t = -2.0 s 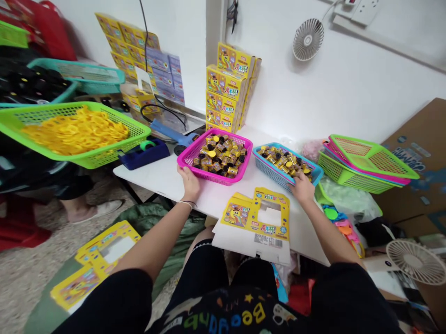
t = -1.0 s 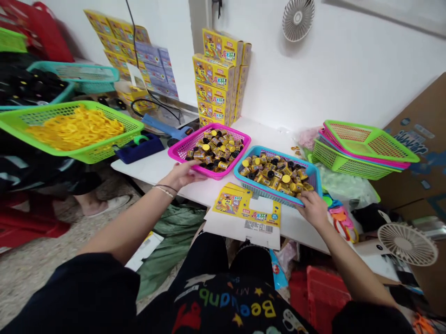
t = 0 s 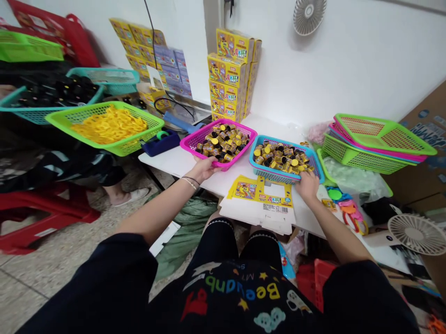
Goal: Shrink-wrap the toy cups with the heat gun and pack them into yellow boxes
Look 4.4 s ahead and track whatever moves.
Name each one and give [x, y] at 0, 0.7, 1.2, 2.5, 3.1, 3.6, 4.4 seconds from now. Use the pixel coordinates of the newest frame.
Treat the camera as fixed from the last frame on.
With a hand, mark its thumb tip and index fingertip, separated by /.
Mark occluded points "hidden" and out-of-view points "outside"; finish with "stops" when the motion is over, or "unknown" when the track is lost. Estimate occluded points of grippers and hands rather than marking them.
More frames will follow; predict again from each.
pink basket of toy cups: [220, 143] [208, 151] [221, 151] [282, 150] stops
blue basket of toy cups: [286, 160] [283, 142] [280, 131] [280, 124] stops
yellow box with window lid: [260, 201] [260, 201] [260, 201] [260, 201] [264, 200] [268, 198] [284, 197]
left hand: [218, 162]/[205, 152] [189, 172]/[181, 158] [188, 168]/[183, 155] [253, 162]/[252, 152] [230, 211]/[237, 207] [240, 209]/[251, 203] [251, 213]/[253, 201]
right hand: [296, 179]/[299, 179] [290, 158]/[292, 156] [283, 144]/[284, 141] [296, 174]/[300, 176] [286, 182]/[290, 181] [286, 181]/[288, 178] [304, 176]/[307, 174]

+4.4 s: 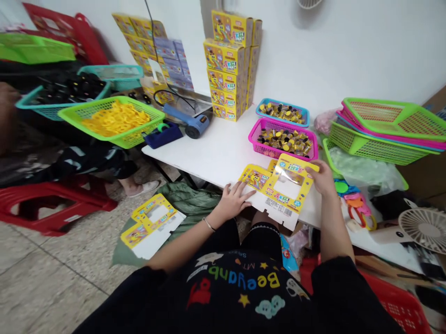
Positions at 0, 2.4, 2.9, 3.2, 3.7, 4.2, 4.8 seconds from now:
yellow box with window lid: [282, 188] [279, 190] [276, 172] [284, 177] [279, 185] stops
right hand: [305, 167]/[309, 165] [289, 192]/[312, 167] unknown

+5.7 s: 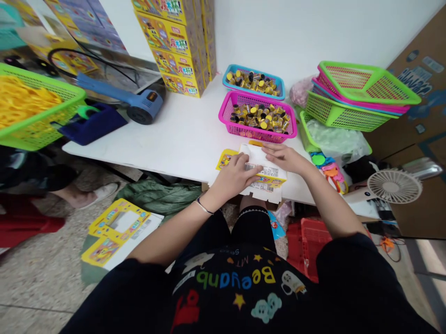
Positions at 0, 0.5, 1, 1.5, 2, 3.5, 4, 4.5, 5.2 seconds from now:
yellow box with window lid: [264, 167] [264, 169] [265, 174] [252, 153] [250, 155] [248, 157] [247, 158] [248, 158] [250, 162]
left hand: [258, 177]/[260, 167] [258, 178]/[259, 163] [237, 151]/[250, 152] [236, 166]/[225, 125] [231, 174]/[226, 151] unknown
right hand: [266, 158]/[258, 155] [279, 150]/[264, 151] [290, 168]/[291, 149] [269, 182]/[273, 141] [266, 175]/[267, 154] [273, 186]/[259, 147] [270, 188]/[263, 144] [272, 185]/[261, 145] [270, 184]/[258, 155]

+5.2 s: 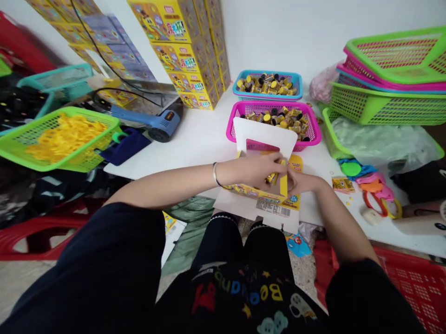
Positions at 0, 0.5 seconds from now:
small handful of yellow toy cups: [275, 173] [259, 180]
left hand: [267, 184]/[279, 178] [253, 164]/[260, 154]
right hand: [284, 201]/[270, 166] [288, 195]/[276, 158]

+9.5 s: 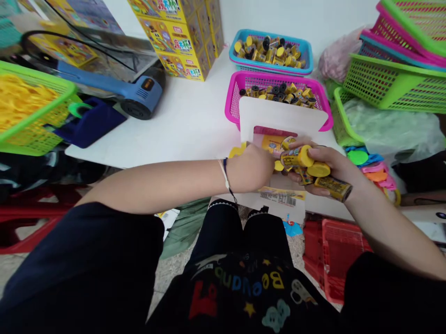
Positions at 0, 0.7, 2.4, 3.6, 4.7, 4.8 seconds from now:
large handful of yellow toy cups: [310, 168] [312, 176] [329, 187] [341, 165] [283, 172] [285, 171]
left hand: [258, 170]/[259, 175] [266, 161]/[282, 149] unknown
right hand: [302, 153]/[289, 146] [295, 156]/[285, 148] [314, 180]/[296, 163] [315, 154]/[313, 138] [289, 172]/[286, 170] [287, 171]/[287, 166]

